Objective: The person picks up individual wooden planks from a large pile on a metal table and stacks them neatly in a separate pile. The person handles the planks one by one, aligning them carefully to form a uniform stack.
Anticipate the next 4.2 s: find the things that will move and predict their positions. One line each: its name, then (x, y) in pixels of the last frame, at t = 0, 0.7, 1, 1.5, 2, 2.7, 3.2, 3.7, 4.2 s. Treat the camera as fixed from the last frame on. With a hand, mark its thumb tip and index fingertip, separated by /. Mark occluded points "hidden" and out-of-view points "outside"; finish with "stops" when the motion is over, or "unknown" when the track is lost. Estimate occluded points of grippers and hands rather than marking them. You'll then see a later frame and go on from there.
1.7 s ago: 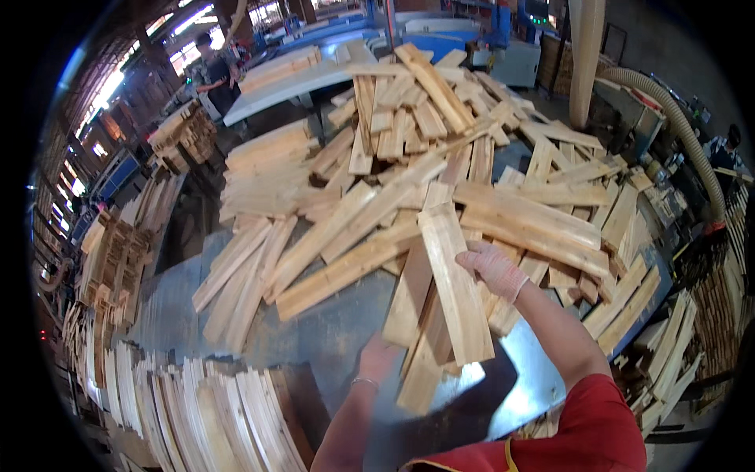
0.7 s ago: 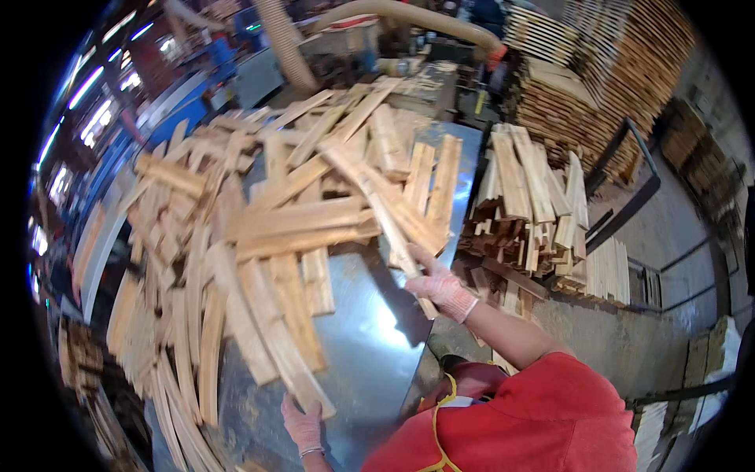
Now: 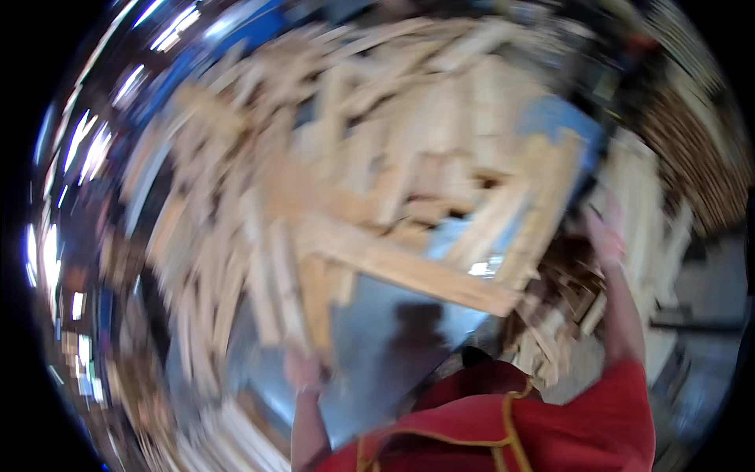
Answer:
wooden plank with dark streak: (289, 289) (292, 422) (273, 445) (282, 396) (274, 439) (274, 439) (274, 439) (274, 439) hidden
thin wooden plank: hidden (323, 381) (293, 435) (267, 445) (267, 445) (267, 445) (267, 445) hidden hidden
tan wooden plank: hidden hidden hidden (298, 337) (298, 337) (246, 353) (272, 438) (263, 445) (263, 445)
knotty wooden plank: hidden hidden hidden (259, 260) (282, 243) (264, 288) (293, 326) (267, 389) (273, 440)
golden wooden plank: hidden hidden hidden (303, 261) (303, 261) (303, 261) (303, 261) (303, 261) (322, 301)
left hand: (316, 357)/(291, 347) (307, 458)/(309, 443) outside/(292, 467) (302, 432)/(297, 420) (250, 308)/(243, 296) (289, 394)/(287, 376) (312, 458)/(294, 456) (298, 413)/(298, 406) (296, 407)/(273, 406)
right hand: (582, 214)/(596, 193) (370, 378)/(356, 344) (312, 440)/(316, 424) (297, 408)/(290, 386) (295, 274)/(309, 227) (307, 346)/(314, 323) (329, 360)/(325, 338) (323, 412)/(320, 398) (316, 263)/(323, 250)

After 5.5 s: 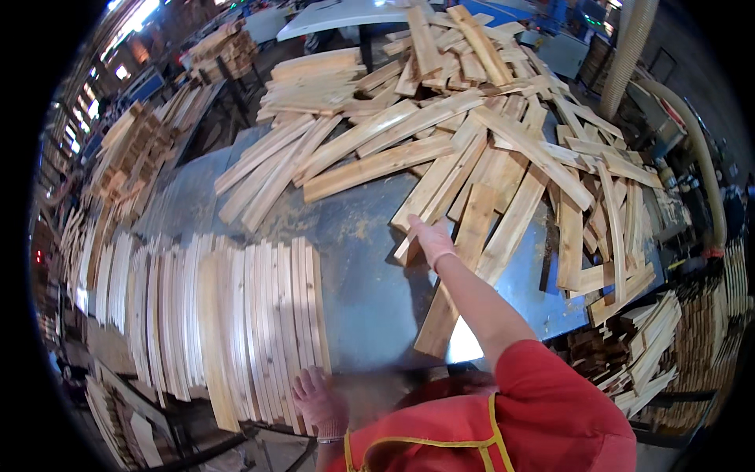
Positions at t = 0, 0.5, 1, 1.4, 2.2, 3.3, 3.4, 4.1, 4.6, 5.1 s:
golden wooden plank: (458, 269) (451, 266) (423, 284) (332, 318) (323, 334) hidden hidden hidden hidden hidden
light brown wooden plank: (444, 195) (473, 252) (440, 279) (380, 323) (334, 333) hidden hidden hidden hidden hidden
pair of wooden planks: hidden hidden hidden hidden (488, 148) (365, 319) (341, 315) (404, 253) (404, 253) hidden
pale flat wooden plank: (434, 177) (434, 177) (434, 177) (434, 177) (434, 177) (434, 177) (434, 177) (434, 177) (452, 209) (349, 325)
yellowish wooden plank: hidden hidden hidden hidden hidden hidden hidden (600, 261) (586, 264) (424, 307)
left hand: (334, 388)/(315, 368) (437, 324)/(409, 294) (430, 338)/(432, 309) (363, 390)/(353, 358) (392, 361)/(372, 336) (406, 396)/(375, 372) (385, 393)/(354, 374) (395, 246)/(377, 211) (443, 294)/(445, 275) (380, 393)/(378, 370)
right hand: (416, 227)/(437, 223) (482, 280)/(481, 277) (449, 287)/(433, 282) (379, 327)/(377, 315) (507, 195)/(500, 160) (395, 355)/(396, 351) (368, 370)/(370, 361) (604, 284)/(615, 254) (592, 280)/(583, 260) (414, 293)/(417, 295)

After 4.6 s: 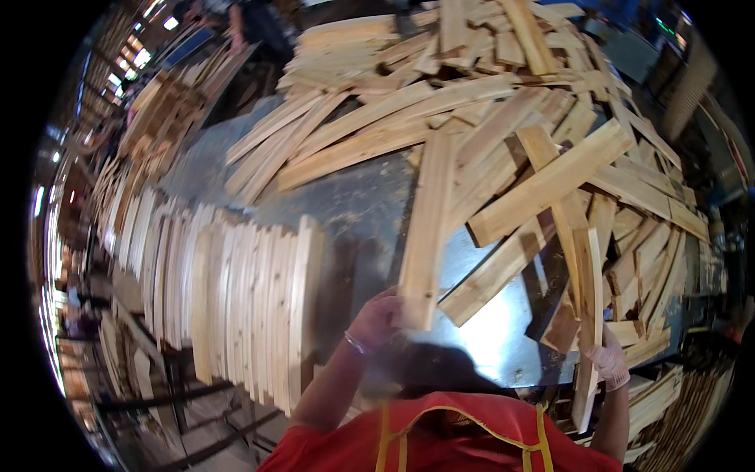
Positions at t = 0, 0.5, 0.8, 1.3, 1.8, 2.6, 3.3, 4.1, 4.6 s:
pale flat wooden plank: (427, 230) (290, 330) (282, 327) hidden hidden hidden hidden hidden hidden
yellowish wooden plank: (587, 324) (393, 318) (307, 326) hidden hidden hidden hidden hidden hidden
bundle of wooden planks: hidden (278, 319) (278, 319) (286, 323) (329, 301) (254, 200) (299, 328) (282, 327) (282, 327)
left hand: (407, 315)/(415, 295) (317, 393)/(324, 371) (327, 403)/(316, 379) (251, 382)/(257, 376) (300, 327)/(295, 327) (206, 300)/(194, 254) (257, 345)/(258, 334) (252, 392)/(267, 393) (242, 399)/(255, 396)
right hand: (586, 347)/(589, 314) (386, 301)/(394, 301) (326, 312)/(327, 311) (324, 315)/(337, 311) (350, 274)/(372, 255) (328, 252)/(357, 195) (359, 347)/(360, 324) (335, 293)/(347, 265) (231, 314)/(244, 287)

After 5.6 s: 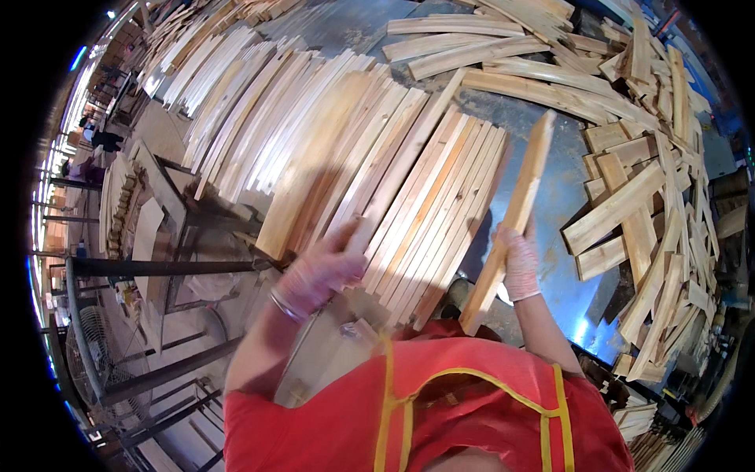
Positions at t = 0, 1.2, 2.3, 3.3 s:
honey-colored wooden plank: (510, 218) (483, 229) hidden hidden
narrow pale wooden plank: (407, 159) (472, 223) hidden hidden
wide yellow wooden plank: (309, 159) (309, 159) (344, 171) hidden
left hand: (369, 260)/(367, 228) (387, 230)/(401, 230) (341, 216)/(332, 204) (316, 199)/(291, 160)
right hand: (501, 227)/(518, 209) (471, 232)/(491, 211) (357, 176)/(376, 151) (304, 186)/(330, 173)

